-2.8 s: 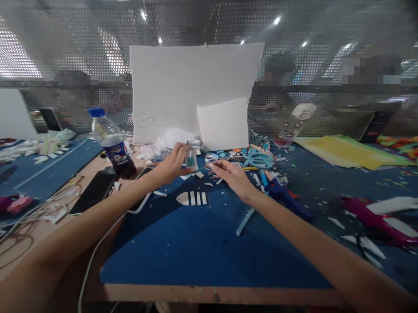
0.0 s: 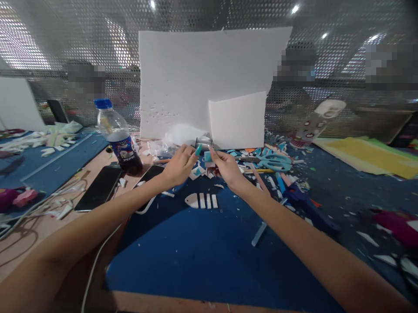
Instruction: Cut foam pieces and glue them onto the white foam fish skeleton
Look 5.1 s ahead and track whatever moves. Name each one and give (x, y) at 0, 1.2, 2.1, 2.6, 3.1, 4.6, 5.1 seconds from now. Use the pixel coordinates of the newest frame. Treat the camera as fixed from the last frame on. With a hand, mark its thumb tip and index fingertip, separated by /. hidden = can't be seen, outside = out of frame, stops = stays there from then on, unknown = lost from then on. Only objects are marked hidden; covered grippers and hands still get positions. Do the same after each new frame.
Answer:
blue and white foam piece: (208, 158) (201, 157) (203, 157) (202, 150) (190, 167) (207, 220) (200, 205)
green-handled craft knife: (250, 194) (250, 194) (250, 194) (250, 194) (247, 167) (217, 215) (206, 208)
left hand: (197, 153)/(198, 159) (197, 148)/(196, 162) (198, 150)/(197, 160) (197, 149)/(201, 149) (190, 165)/(193, 154) (213, 235)/(212, 207) (207, 222)/(206, 193)
right hand: (208, 149)/(209, 162) (216, 147)/(214, 165) (205, 151)/(209, 166) (238, 181)/(243, 173) (241, 172)/(241, 168) (221, 214)/(211, 218) (223, 209)/(216, 210)

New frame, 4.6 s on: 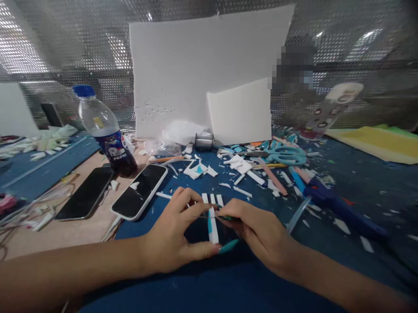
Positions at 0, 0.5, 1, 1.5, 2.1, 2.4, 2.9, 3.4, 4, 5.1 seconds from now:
blue and white foam piece: (212, 226) (203, 208) (202, 208) (202, 206) (205, 211) (207, 214) (206, 216) (208, 219) (209, 221) (209, 215)
green-handled craft knife: (227, 218) (223, 216) (223, 215) (225, 214) (223, 215) (222, 214) (222, 213) (222, 211) (223, 209) (227, 198)
left hand: (221, 246)/(218, 210) (212, 229)/(209, 192) (211, 228)/(207, 195) (209, 228)/(205, 193) (212, 232)/(210, 194) (214, 233)/(212, 197) (213, 233)/(213, 195) (214, 236)/(214, 195) (213, 235)/(215, 197) (213, 227)/(215, 204)
right hand: (229, 219)/(217, 223) (231, 211)/(223, 214) (230, 207)/(223, 210) (232, 206)/(227, 215) (230, 206)/(226, 217) (228, 206)/(226, 217) (229, 206)/(226, 217) (229, 204)/(227, 217) (229, 203)/(227, 216) (232, 198)/(230, 210)

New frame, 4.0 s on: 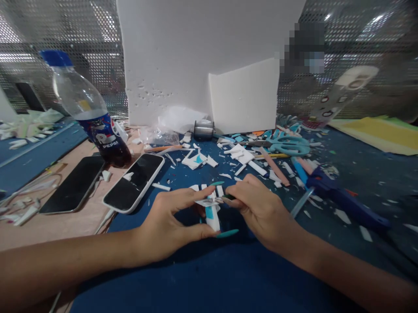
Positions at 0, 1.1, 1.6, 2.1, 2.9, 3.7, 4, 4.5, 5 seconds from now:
blue and white foam piece: (212, 214) (211, 207) (216, 222) (211, 212) (218, 204) (200, 194) (204, 199) (202, 194) (205, 199)
green-handled craft knife: (225, 200) (231, 189) (233, 208) (263, 150) (229, 230) (245, 185) (231, 187) (235, 191) (227, 196)
left hand: (217, 229)/(219, 188) (216, 220)/(218, 195) (222, 237)/(224, 199) (214, 222)/(222, 190) (219, 227)/(230, 191) (197, 198)/(211, 173) (208, 208)/(217, 192) (207, 206)/(206, 193) (208, 208)/(212, 196)
right hand: (233, 194)/(231, 208) (237, 189)/(234, 202) (224, 207)/(230, 220) (247, 160)/(258, 140) (233, 212)/(235, 230) (240, 190)/(237, 203) (236, 194)/(230, 202) (238, 196)/(230, 191) (231, 196)/(234, 218)

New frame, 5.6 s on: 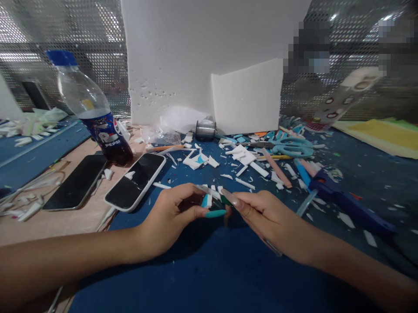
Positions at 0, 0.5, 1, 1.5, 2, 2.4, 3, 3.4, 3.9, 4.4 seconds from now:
blue and white foam piece: (207, 202) (208, 203) (208, 205) (210, 205) (211, 206) (212, 208) (213, 206) (211, 206) (214, 217) (213, 214)
green-handled craft knife: (225, 200) (224, 201) (224, 205) (222, 207) (222, 209) (221, 213) (221, 213) (232, 192) (231, 201) (228, 200)
left hand: (209, 207)/(213, 201) (209, 208)/(216, 203) (209, 209)/(218, 205) (210, 211)/(218, 205) (209, 212)/(217, 202) (210, 215)/(218, 208) (207, 212)/(216, 204) (211, 214)/(216, 200) (214, 223)/(212, 192) (203, 196)/(196, 213)
right hand: (227, 198)/(237, 224) (226, 200)/(230, 225) (226, 204)/(231, 230) (226, 205)/(232, 230) (226, 206)/(226, 235) (223, 208)/(227, 234) (225, 209)/(229, 235) (235, 190)/(229, 214) (218, 213)/(213, 217) (218, 212)/(219, 219)

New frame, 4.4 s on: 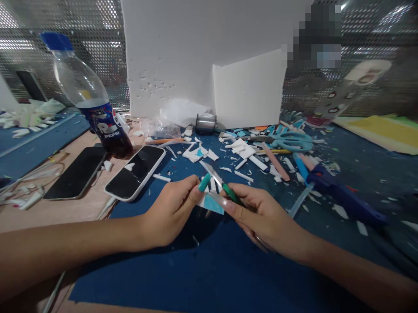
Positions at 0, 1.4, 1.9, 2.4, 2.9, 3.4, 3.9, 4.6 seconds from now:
blue and white foam piece: (213, 203) (209, 202) (210, 203) (222, 182) (218, 197) (220, 206) (218, 210) (218, 214)
green-handled craft knife: (228, 190) (222, 183) (224, 191) (239, 175) (231, 188) (226, 195) (226, 197) (235, 199)
left hand: (203, 186)/(196, 202) (206, 189)/(203, 207) (205, 185)/(205, 209) (178, 135)/(180, 149) (221, 209)/(211, 188) (220, 214)/(206, 206) (215, 216)/(214, 195) (212, 224)/(216, 194)
right hand: (217, 201)/(219, 208) (218, 186)/(216, 203) (215, 203)/(215, 215) (224, 181)/(222, 195) (217, 199)/(224, 215) (211, 214)/(220, 220) (215, 215)/(210, 220) (223, 216)/(222, 224)

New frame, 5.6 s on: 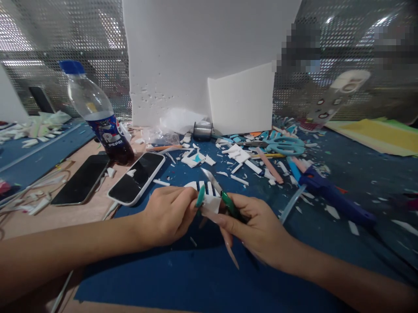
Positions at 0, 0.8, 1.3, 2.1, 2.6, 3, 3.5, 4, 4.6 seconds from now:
blue and white foam piece: (211, 206) (213, 203) (212, 197) (208, 193) (207, 197) (205, 196) (204, 197) (205, 197) (207, 191)
green-handled craft knife: (226, 199) (229, 196) (229, 191) (245, 195) (239, 184) (237, 187) (238, 188) (239, 189) (258, 148)
left hand: (198, 200)/(195, 209) (202, 194)/(196, 206) (179, 152)/(185, 128) (208, 203)/(215, 178) (206, 206)/(202, 162) (206, 206)/(203, 166) (207, 208)/(202, 171) (201, 201)/(206, 171) (201, 192)/(202, 187)
right hand: (210, 212)/(213, 221) (210, 210)/(218, 220) (210, 202)/(217, 211) (224, 195)/(226, 196) (216, 197)/(213, 200) (215, 198)/(213, 200) (215, 201)/(209, 195) (216, 205)/(209, 201) (254, 163)/(255, 152)

